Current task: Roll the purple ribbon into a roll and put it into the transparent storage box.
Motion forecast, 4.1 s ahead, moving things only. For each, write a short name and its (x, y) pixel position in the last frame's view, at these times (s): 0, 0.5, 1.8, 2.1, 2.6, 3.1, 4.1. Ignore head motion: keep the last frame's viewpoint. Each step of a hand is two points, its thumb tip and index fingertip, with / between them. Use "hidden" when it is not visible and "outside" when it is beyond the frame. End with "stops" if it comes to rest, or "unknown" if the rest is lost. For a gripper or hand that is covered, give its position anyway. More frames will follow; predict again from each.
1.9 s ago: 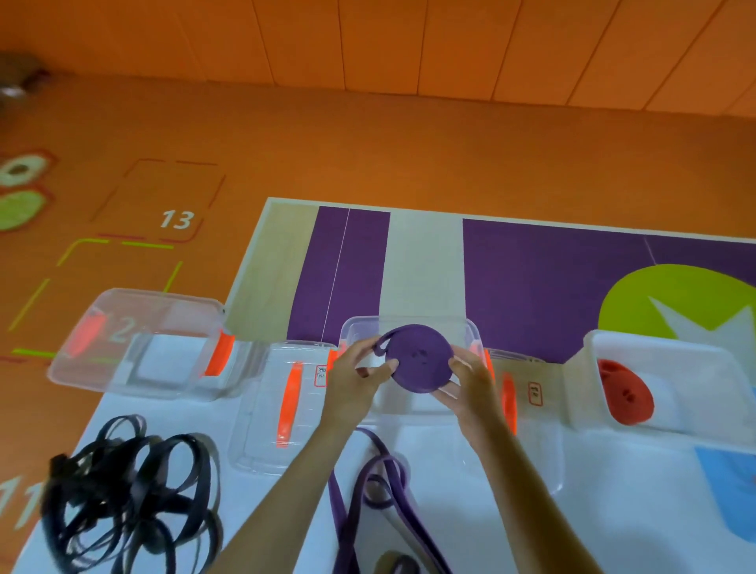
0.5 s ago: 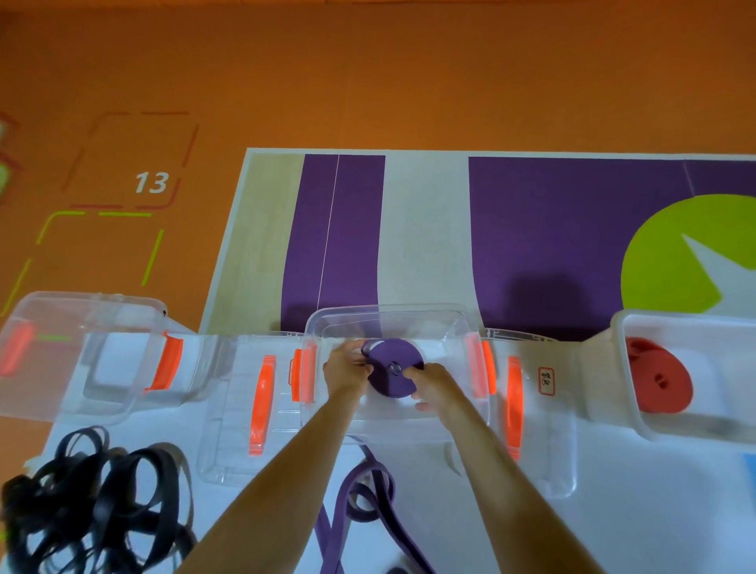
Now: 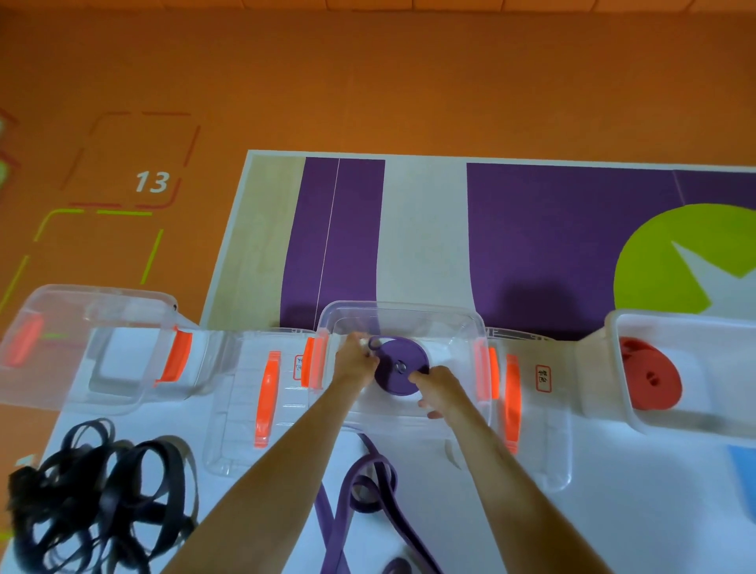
rolled purple ribbon coil: (400, 366) (389, 394) stops
long purple ribbon: (367, 491) (367, 491) (396, 530) (392, 510) (400, 512) (423, 499) (372, 512)
left hand: (371, 357)/(369, 340) (335, 429)/(346, 414) outside outside outside (376, 534)/(395, 546) outside
right hand: (411, 374)/(416, 385) (418, 419)/(414, 399) (430, 568)/(429, 549) (414, 561)/(402, 535) (379, 551)/(363, 528) outside outside

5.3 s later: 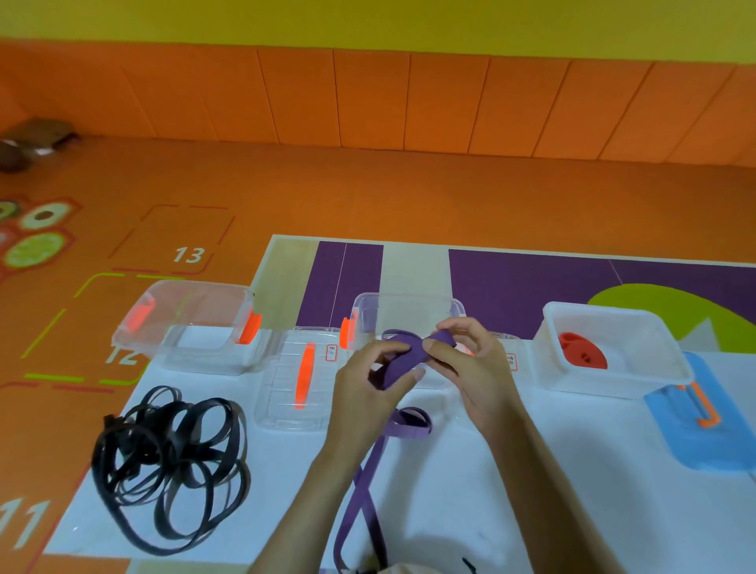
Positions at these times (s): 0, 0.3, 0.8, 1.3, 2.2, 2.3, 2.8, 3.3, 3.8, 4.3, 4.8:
long purple ribbon: (408, 359) (404, 354) (402, 356) (407, 352) (407, 362) (408, 360) (407, 358) (405, 372) (397, 370) (404, 374) (406, 374)
left hand: (420, 368)/(409, 348) (405, 364)/(400, 349) (406, 364)/(400, 349) (400, 361)/(396, 347) (409, 373)/(414, 355) (405, 370)/(412, 351) (406, 373)/(400, 362) (409, 380)/(405, 365) (404, 367)/(402, 348) (416, 375)/(415, 356) (419, 376)/(412, 359)
right hand: (426, 345)/(436, 329) (430, 338)/(421, 332) (422, 342)/(428, 338) (424, 348)/(424, 350) (423, 347)/(407, 353) (422, 346)/(408, 353) (420, 356)/(421, 358) (427, 364)/(428, 364) (414, 366)/(405, 366) (411, 369)/(414, 376) (408, 372)/(411, 380)

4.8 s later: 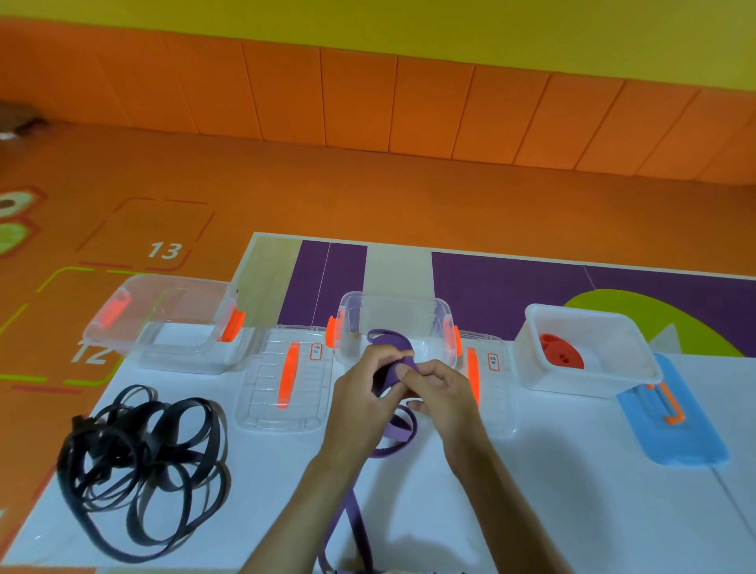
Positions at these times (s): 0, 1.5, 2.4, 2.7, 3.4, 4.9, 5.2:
long purple ribbon: (398, 370) (406, 367) (415, 342) (422, 338) (396, 213) (418, 322) (414, 324)
left hand: (410, 373)/(405, 356) (400, 376)/(402, 354) (427, 349)/(414, 323) (425, 340)/(421, 328) (405, 222)/(399, 184) (425, 328)/(419, 312) (418, 331)/(420, 310)
right hand: (400, 369)/(402, 377) (395, 380)/(418, 361) (426, 341)/(443, 333) (420, 342)/(448, 328) (416, 199)/(422, 212) (422, 319)/(435, 318) (419, 323)/(430, 319)

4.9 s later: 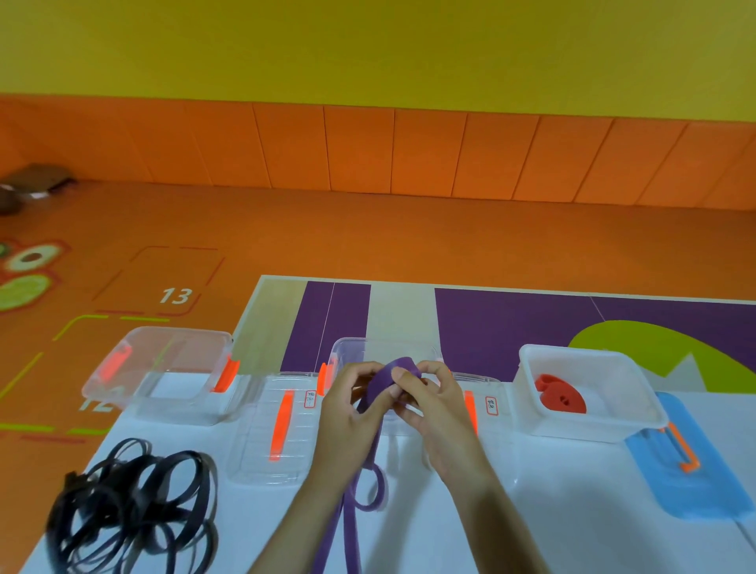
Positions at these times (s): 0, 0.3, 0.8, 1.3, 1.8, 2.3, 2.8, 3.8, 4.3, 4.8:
long purple ribbon: (389, 378) (384, 379) (391, 385) (389, 386) (392, 381) (394, 387) (390, 391) (390, 389) (398, 394) (401, 396)
left hand: (396, 383)/(389, 367) (389, 386)/(387, 367) (393, 391)/(392, 374) (397, 391)/(392, 367) (392, 391)/(386, 360) (390, 399)/(389, 375) (394, 400)/(390, 378) (396, 399)/(389, 376) (390, 407)/(387, 387) (397, 414)/(387, 390)
right hand: (392, 374)/(406, 372) (390, 378)/(402, 373) (414, 376)/(395, 380) (396, 378)/(412, 372) (392, 378)/(402, 375) (398, 381)/(410, 373) (403, 385)/(406, 381) (390, 393)/(415, 377) (390, 399)/(411, 383) (397, 398)/(418, 383)

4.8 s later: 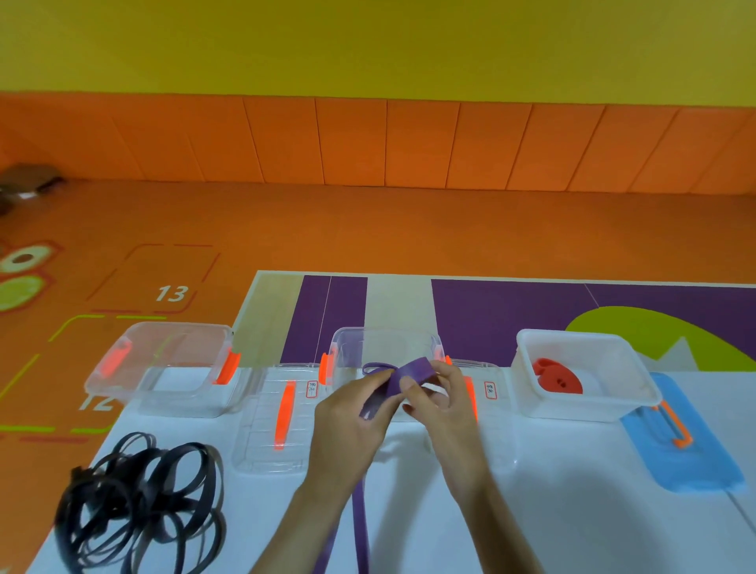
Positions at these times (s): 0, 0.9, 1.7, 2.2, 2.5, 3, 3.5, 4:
long purple ribbon: (404, 378) (414, 381) (405, 371) (406, 363) (407, 361) (390, 298) (382, 268) (382, 301)
left hand: (400, 395)/(389, 373) (412, 398)/(401, 372) (406, 388)/(396, 358) (401, 378)/(396, 353) (401, 371)/(402, 349) (375, 328)/(379, 295) (353, 328)/(356, 338) (362, 370)/(342, 349)
right hand: (400, 379)/(420, 365) (418, 377)/(443, 369) (406, 364)/(434, 355) (398, 368)/(425, 353) (398, 373)/(429, 349) (404, 279)/(422, 261) (396, 246)/(409, 228) (401, 270)/(420, 253)

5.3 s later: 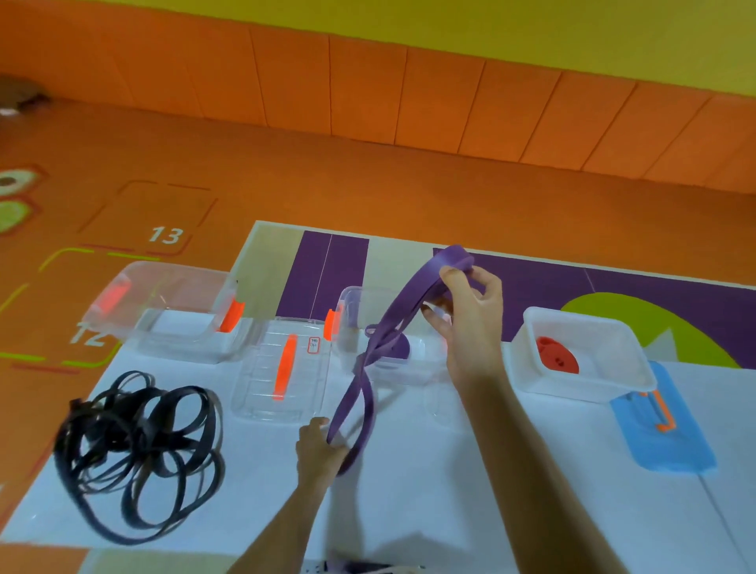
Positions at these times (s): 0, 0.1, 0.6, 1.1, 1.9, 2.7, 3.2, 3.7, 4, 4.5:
long purple ribbon: (419, 288) (423, 288) (451, 289) (446, 303) (415, 309) (415, 325) (392, 346) (421, 352) (416, 356) (401, 354)
left hand: (343, 448)/(332, 432) (339, 453)/(328, 445) (312, 461)/(326, 467) (246, 467)/(247, 468) (200, 495)/(201, 484) (231, 505)/(239, 497) (401, 361)/(385, 333) (409, 372)/(405, 353) (405, 370)/(398, 348) (403, 369)/(391, 342)
right hand: (439, 271)/(458, 262) (443, 275)/(461, 266) (483, 270)/(493, 265) (480, 280)/(477, 289) (443, 287)/(440, 297) (440, 292)/(440, 297) (404, 342)/(423, 326) (411, 365)/(442, 343) (405, 363)/(440, 338) (407, 351)/(425, 337)

